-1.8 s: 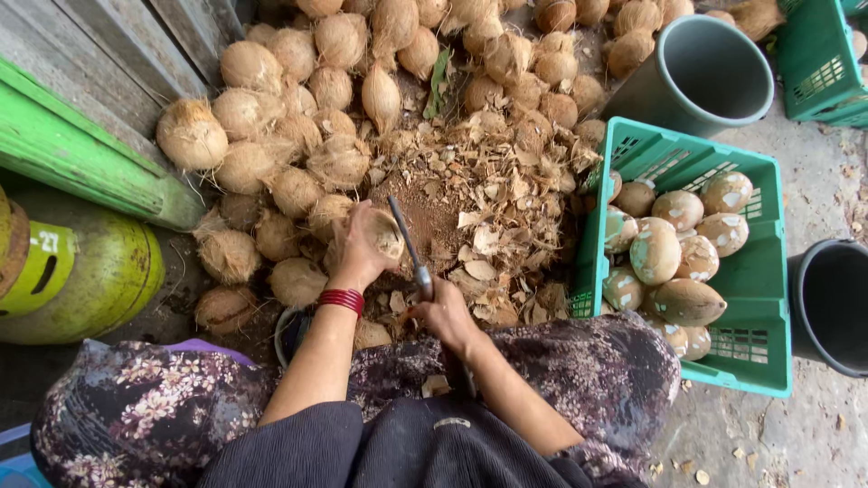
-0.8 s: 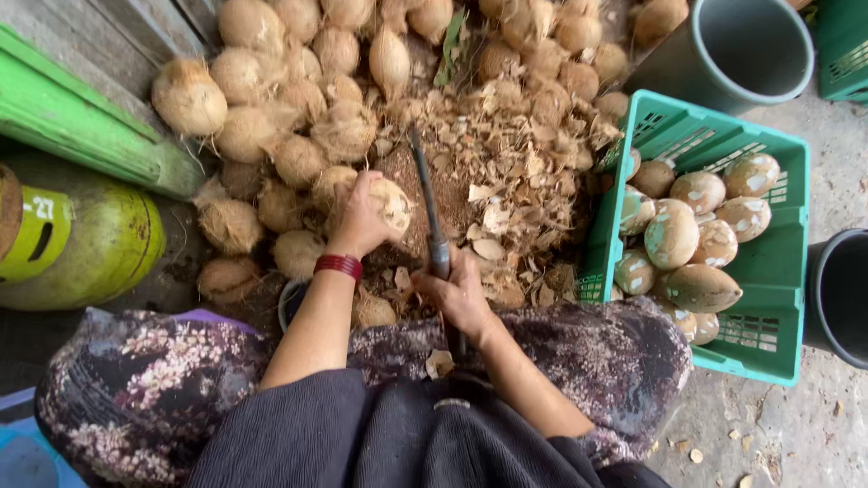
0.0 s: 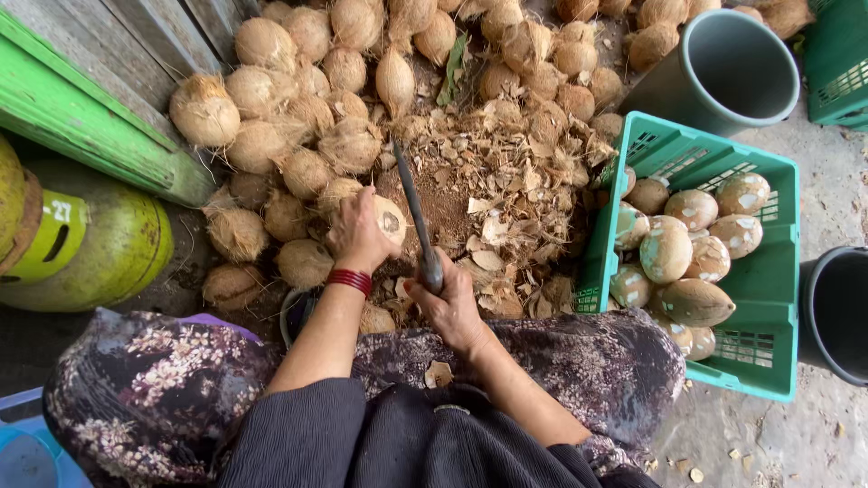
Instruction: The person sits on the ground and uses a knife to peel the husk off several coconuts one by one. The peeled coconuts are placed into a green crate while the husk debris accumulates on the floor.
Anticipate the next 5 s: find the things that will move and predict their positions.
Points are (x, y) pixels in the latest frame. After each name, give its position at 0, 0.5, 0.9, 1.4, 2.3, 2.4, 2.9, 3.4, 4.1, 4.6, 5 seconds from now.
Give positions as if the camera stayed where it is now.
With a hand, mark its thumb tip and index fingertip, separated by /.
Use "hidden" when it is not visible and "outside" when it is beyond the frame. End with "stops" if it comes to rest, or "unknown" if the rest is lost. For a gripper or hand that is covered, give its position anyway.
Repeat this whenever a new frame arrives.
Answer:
left hand: (402, 257)/(373, 193) (406, 258)/(379, 198) (405, 254)/(376, 193) (404, 255)/(378, 200) (406, 261)/(391, 196) (407, 258)/(389, 194) (403, 257)/(382, 195) stops
right hand: (415, 291)/(427, 293) (420, 291)/(429, 290) (422, 295)/(430, 291) (413, 297)/(422, 293) (436, 282)/(430, 274) (439, 283)/(432, 277) (420, 288)/(432, 286) (422, 288)/(434, 289) (412, 299)/(416, 296) (415, 293)/(419, 287) (409, 296)/(413, 294)

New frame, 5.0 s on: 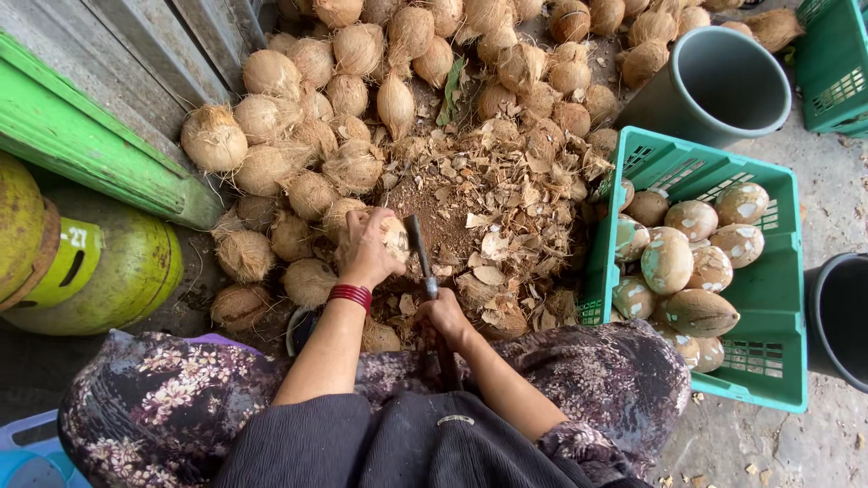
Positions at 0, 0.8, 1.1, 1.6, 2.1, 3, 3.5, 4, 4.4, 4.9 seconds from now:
long-handled machete knife: (430, 282) (441, 250) (446, 243) (444, 250) (437, 248) (434, 257) (437, 276) (437, 286) stops
pale coconut with dark markings: (382, 240) (404, 242) (412, 243) (412, 243) (412, 243) (405, 240) (395, 249) stops
left hand: (401, 271)/(386, 215) (447, 280)/(442, 241) (621, 485)/(664, 457) outside outside/(622, 441) (425, 271)/(404, 213) (411, 275)/(395, 216) (414, 281)/(391, 222) (407, 279)/(388, 219) (404, 279)/(382, 220)
right hand: (416, 312)/(420, 310) (446, 263)/(445, 227) (444, 259)/(446, 220) (429, 265)/(442, 225) (424, 264)/(434, 225) (424, 286)/(421, 248) (432, 301)/(430, 297) (425, 310)/(429, 301) (426, 297)/(432, 299) (424, 314)/(428, 313)

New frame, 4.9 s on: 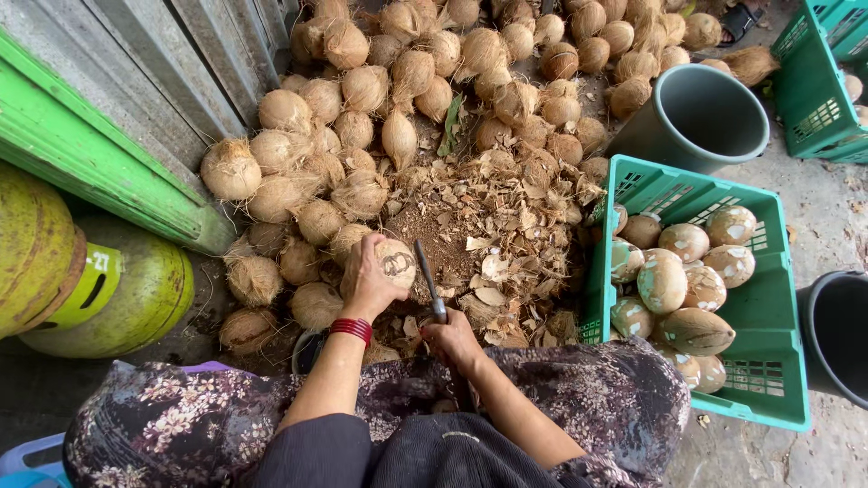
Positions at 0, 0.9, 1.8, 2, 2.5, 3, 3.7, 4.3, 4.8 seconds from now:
long-handled machete knife: (438, 305) (433, 295) (437, 293) (430, 291) (443, 294) (438, 292) (427, 288) (424, 299) (440, 296)
left hand: (405, 297)/(383, 240) (410, 285)/(394, 231) (410, 278)/(401, 227) (406, 275)/(390, 231) (410, 291)/(387, 234) (407, 286)/(394, 235) (395, 284)/(385, 234) (400, 285)/(373, 237) (413, 288)/(386, 231)
right hand: (426, 331)/(430, 329) (427, 321)/(427, 316) (420, 319)/(427, 316) (421, 321)/(426, 315) (429, 300)/(434, 304) (423, 301)/(429, 301) (414, 315)/(420, 314) (417, 328)/(423, 323) (431, 327)/(433, 321)

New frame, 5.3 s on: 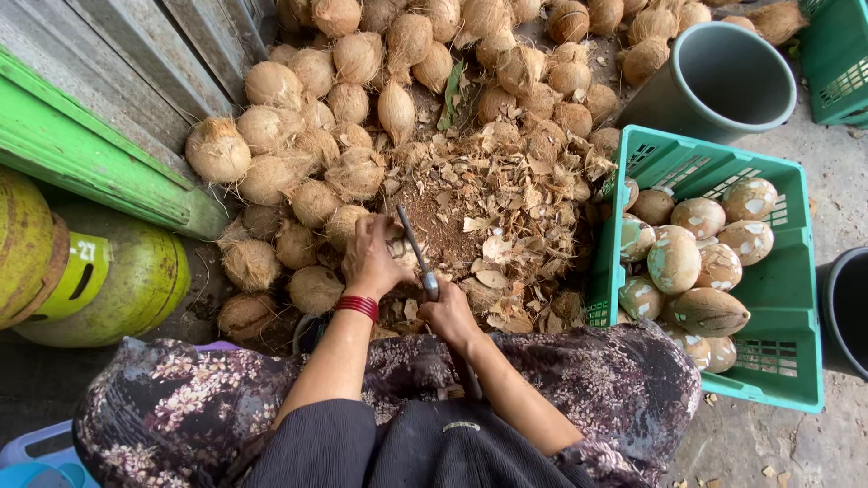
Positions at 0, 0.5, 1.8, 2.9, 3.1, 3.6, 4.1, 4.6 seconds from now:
long-handled machete knife: (429, 279) (450, 276) (430, 288) (433, 274) (444, 278) (431, 274) (436, 268) (444, 284)
right hand: (427, 312)/(426, 298) (440, 306)/(443, 304) (424, 305)/(423, 299) (422, 306)/(418, 292) (433, 294)/(439, 294) (431, 297)/(429, 297) (431, 300)/(432, 293) (442, 309)/(441, 305)

